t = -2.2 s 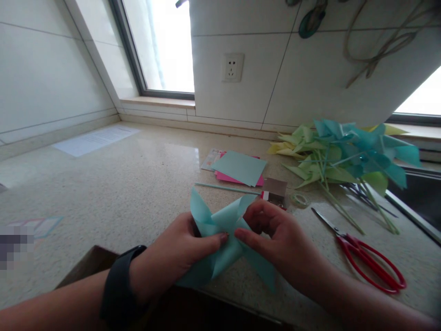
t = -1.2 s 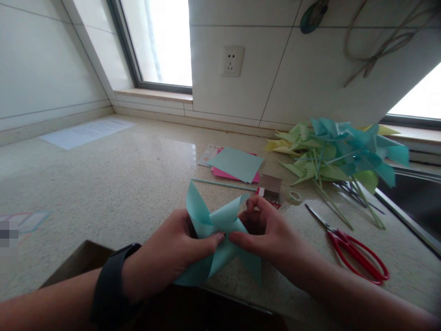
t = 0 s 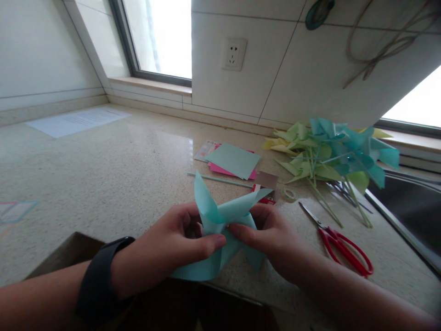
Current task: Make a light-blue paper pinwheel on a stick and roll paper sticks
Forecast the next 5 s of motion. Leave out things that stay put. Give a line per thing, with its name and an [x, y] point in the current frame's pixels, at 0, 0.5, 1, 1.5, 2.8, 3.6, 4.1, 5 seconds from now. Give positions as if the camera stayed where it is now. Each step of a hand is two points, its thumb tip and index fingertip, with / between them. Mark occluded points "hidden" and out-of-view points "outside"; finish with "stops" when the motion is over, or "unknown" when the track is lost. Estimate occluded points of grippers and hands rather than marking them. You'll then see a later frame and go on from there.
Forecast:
light-blue paper pinwheel: [225, 229] [229, 263] [230, 276] [241, 271] [307, 158] [294, 164] [289, 166] [287, 165]
light-blue paper stick: [220, 181] [220, 181] [220, 181] [220, 181] [214, 181] [218, 193] [229, 216] [236, 229]
left hand: [226, 239]/[227, 232] [223, 264]/[225, 249] [219, 290]/[228, 274] [211, 260]/[220, 226] [215, 183]/[216, 184] [220, 204]/[229, 205] [233, 241]/[247, 237] [230, 233]/[241, 234]
right hand: [224, 229]/[225, 231] [240, 250]/[231, 251] [271, 263]/[230, 265] [270, 267]/[246, 259] [298, 166]/[304, 167] [290, 169]/[293, 171] [285, 171]/[290, 173] [284, 172]/[290, 178]

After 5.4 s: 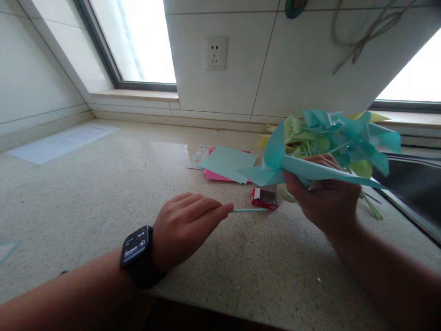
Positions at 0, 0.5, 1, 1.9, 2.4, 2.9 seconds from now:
light-blue paper pinwheel: [286, 166] [273, 201] [254, 227] [256, 228] [254, 231] [252, 229]
light-blue paper stick: [233, 211] [214, 188] [217, 189] [226, 200] [237, 208] [238, 210]
left hand: [222, 217]/[233, 209] [211, 196]/[220, 188] [209, 194]/[221, 189] [220, 206]/[229, 200] [223, 218]/[236, 210] [225, 217]/[239, 213]
right hand: [285, 173]/[292, 178] [279, 202]/[275, 201] [281, 226]/[261, 224] [277, 225]/[262, 223] [265, 223]/[258, 222] [267, 222]/[258, 220]

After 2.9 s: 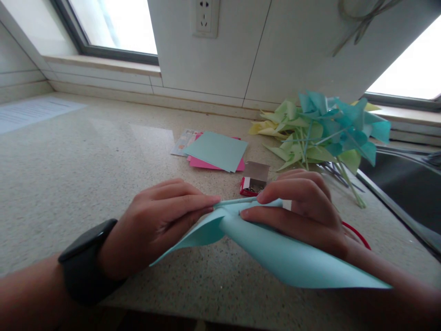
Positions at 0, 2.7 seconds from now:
left hand: [206, 211]/[225, 206] [198, 222]/[226, 206]

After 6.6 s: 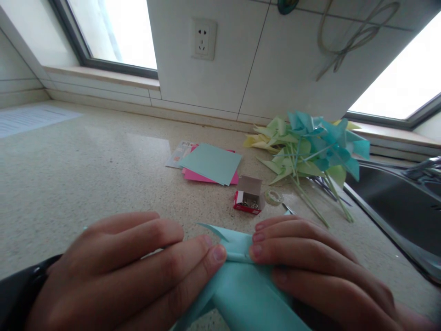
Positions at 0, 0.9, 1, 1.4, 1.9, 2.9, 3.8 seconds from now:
light-blue paper pinwheel: [238, 271] [234, 260] [233, 259] [232, 262] [231, 268] [237, 192] [233, 185]
light-blue paper stick: [230, 257] [227, 247] [227, 246] hidden hidden [196, 205] [201, 206]
left hand: [189, 291]/[221, 256] [202, 267]/[225, 251] [203, 265]/[224, 253] [211, 260]/[231, 256] [207, 263]/[225, 270] [198, 211]/[199, 219] [202, 211]/[205, 218]

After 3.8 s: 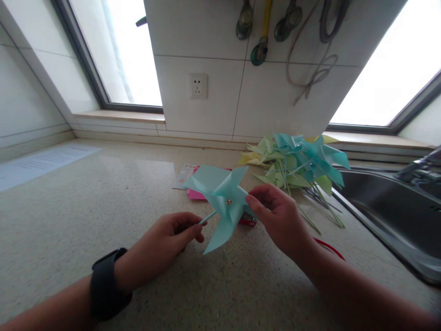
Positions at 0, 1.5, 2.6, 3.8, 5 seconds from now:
light-blue paper pinwheel: [228, 201] [225, 228] [224, 231] [224, 226] [223, 231]
left hand: [204, 225]/[208, 231] [212, 244]/[219, 240] [213, 247]/[217, 245] [213, 246]/[201, 264] [213, 250]/[205, 265]
right hand: [246, 196]/[248, 200] [232, 228]/[234, 210] [230, 228]/[235, 215] [237, 224]/[237, 225] [236, 225]/[233, 224]

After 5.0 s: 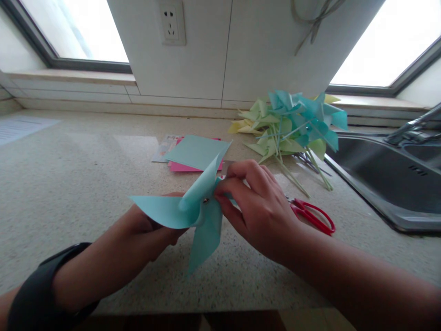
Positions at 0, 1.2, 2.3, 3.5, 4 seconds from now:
light-blue paper pinwheel: [205, 200] [206, 202] [210, 157] [176, 153] [222, 137]
light-blue paper stick: hidden hidden [186, 196] [196, 211] [229, 193]
left hand: [194, 222]/[184, 237] [195, 220]/[188, 233] [188, 203]/[196, 205] [206, 231]/[211, 209] [166, 271]/[187, 242]
right hand: [219, 193]/[218, 193] [222, 199]/[219, 198] [242, 151]/[241, 141] [208, 252]/[207, 250] [226, 221]/[228, 207]

